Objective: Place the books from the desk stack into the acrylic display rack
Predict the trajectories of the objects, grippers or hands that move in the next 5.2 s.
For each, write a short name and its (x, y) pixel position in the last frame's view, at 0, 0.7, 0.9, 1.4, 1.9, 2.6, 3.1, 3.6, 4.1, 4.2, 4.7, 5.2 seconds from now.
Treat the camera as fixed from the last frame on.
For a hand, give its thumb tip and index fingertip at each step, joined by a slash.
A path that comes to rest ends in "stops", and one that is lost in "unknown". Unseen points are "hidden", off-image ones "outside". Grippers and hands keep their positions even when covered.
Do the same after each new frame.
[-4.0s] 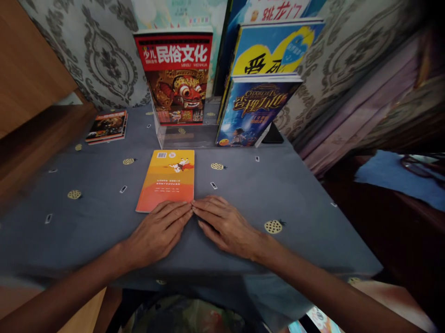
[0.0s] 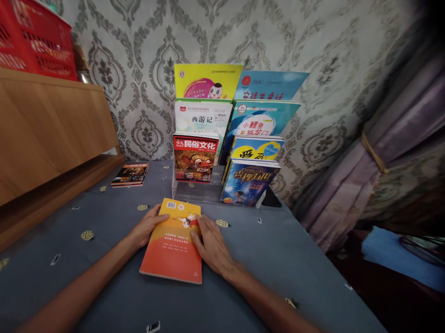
orange and yellow paperback book: (177, 237) (176, 237) (177, 236) (176, 231) (181, 219) (173, 228) (187, 202) (188, 184) (193, 164) (194, 165) (193, 172) (193, 179)
left hand: (173, 216)/(169, 207) (173, 216)/(169, 207) (173, 216)/(168, 206) (170, 210)/(167, 192) (172, 218)/(162, 186) (167, 229)/(165, 206) (175, 206)/(172, 192) (177, 190)/(173, 180) (179, 174)/(175, 160) stops
right hand: (193, 232)/(194, 216) (192, 232)/(194, 216) (192, 231)/(194, 215) (192, 225)/(192, 218) (199, 224)/(198, 218) (200, 241)/(196, 221) (204, 207)/(203, 197) (204, 188)/(203, 181) (209, 173)/(210, 160) (209, 173)/(210, 160) (207, 178)/(207, 168) (207, 185)/(211, 170)

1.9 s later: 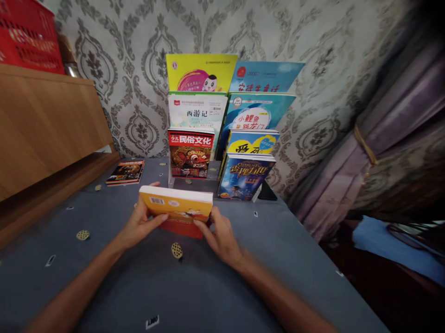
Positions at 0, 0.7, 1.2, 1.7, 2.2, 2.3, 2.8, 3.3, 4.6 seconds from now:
orange and yellow paperback book: (177, 216) (168, 226) (183, 199) (184, 181) (189, 160) (189, 161) (188, 168) (189, 175) (190, 176)
left hand: (168, 215)/(157, 183) (164, 226)/(161, 203) (171, 203)/(168, 189) (173, 187)/(169, 177) (175, 170)/(171, 157) (176, 171)/(171, 157) (176, 176)/(172, 163) (174, 174)/(171, 160) (173, 173)/(172, 162)
right hand: (196, 220)/(195, 214) (197, 237)/(192, 217) (201, 203)/(199, 193) (201, 184)/(200, 177) (205, 169)/(205, 155) (205, 169)/(205, 155) (203, 174)/(203, 164) (204, 180)/(207, 166) (205, 179)/(211, 167)

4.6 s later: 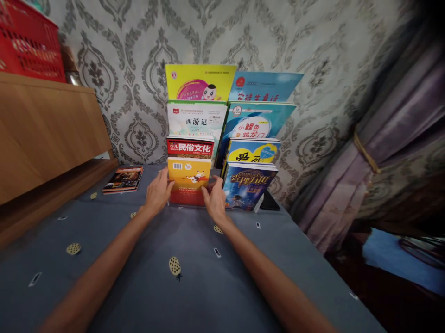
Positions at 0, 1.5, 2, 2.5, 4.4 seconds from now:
left hand: (171, 182)/(170, 170) (173, 182)/(168, 168) (173, 190)/(169, 178) (146, 192)/(142, 182) unknown
right hand: (204, 188)/(210, 176) (205, 190)/(211, 174) (207, 197)/(211, 181) (197, 227)/(192, 220) (195, 228)/(190, 229)

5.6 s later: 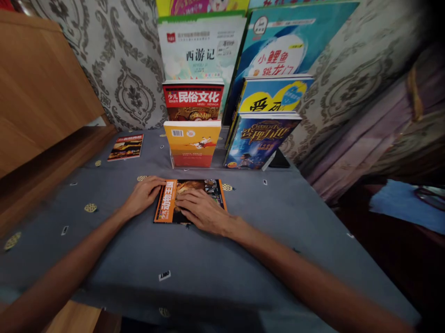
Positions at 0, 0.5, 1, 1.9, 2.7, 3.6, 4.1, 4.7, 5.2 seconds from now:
left hand: (160, 186)/(168, 186) (154, 183)/(163, 173) (154, 183)/(160, 172) (156, 185)/(162, 176) (206, 193)/(215, 189) (203, 226)/(228, 226) (175, 227)/(190, 223) (170, 188)/(178, 189) (172, 185)/(178, 179)
right hand: (180, 213)/(172, 209) (156, 222)/(149, 214) (163, 196)/(157, 192) (218, 191)/(207, 185) (225, 187)/(217, 173) (216, 203)/(213, 183) (215, 205)/(211, 185) (209, 242)/(201, 231) (195, 195)/(195, 197)

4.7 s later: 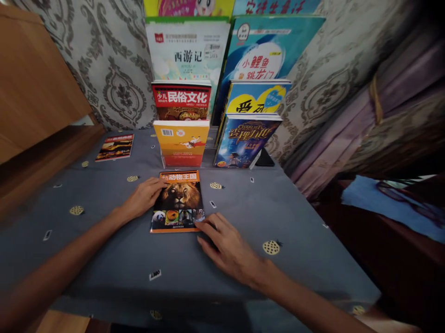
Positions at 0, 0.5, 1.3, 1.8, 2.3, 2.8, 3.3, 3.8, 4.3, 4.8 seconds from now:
left hand: (161, 187)/(168, 188) (163, 184)/(169, 178) (164, 184)/(170, 178) (169, 190)/(179, 184) (180, 224)/(202, 230) (150, 218)/(167, 218) (159, 190)/(159, 180) (163, 181)/(165, 174) (154, 194)/(163, 193) (157, 190)/(163, 184)
right hand: (198, 238)/(191, 228) (185, 193)/(185, 195) (182, 184)/(182, 175) (190, 185)/(187, 177) (190, 185)/(187, 176) (191, 185)/(187, 176) (191, 185)/(189, 176) (196, 172)/(203, 157) (207, 207)/(191, 207) (188, 215)/(179, 217)

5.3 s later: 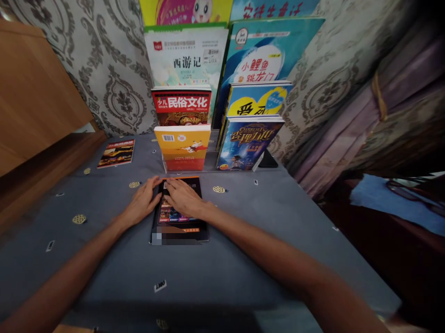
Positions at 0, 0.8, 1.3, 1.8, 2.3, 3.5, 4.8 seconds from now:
black animal book with lion cover: (180, 208) (180, 208) (180, 208) (180, 208) (179, 207) (183, 268) (183, 185)
left hand: (161, 193)/(161, 178) (180, 196)/(188, 188) (185, 235)/(208, 239) (157, 255)/(183, 243) (152, 198)/(164, 193) (135, 296)/(160, 259) unknown
right hand: (164, 196)/(163, 186) (198, 185)/(188, 179) (193, 191)/(188, 181) (191, 194)/(188, 181) (191, 195)/(188, 182) (219, 311)/(198, 250) (203, 177)/(201, 189)

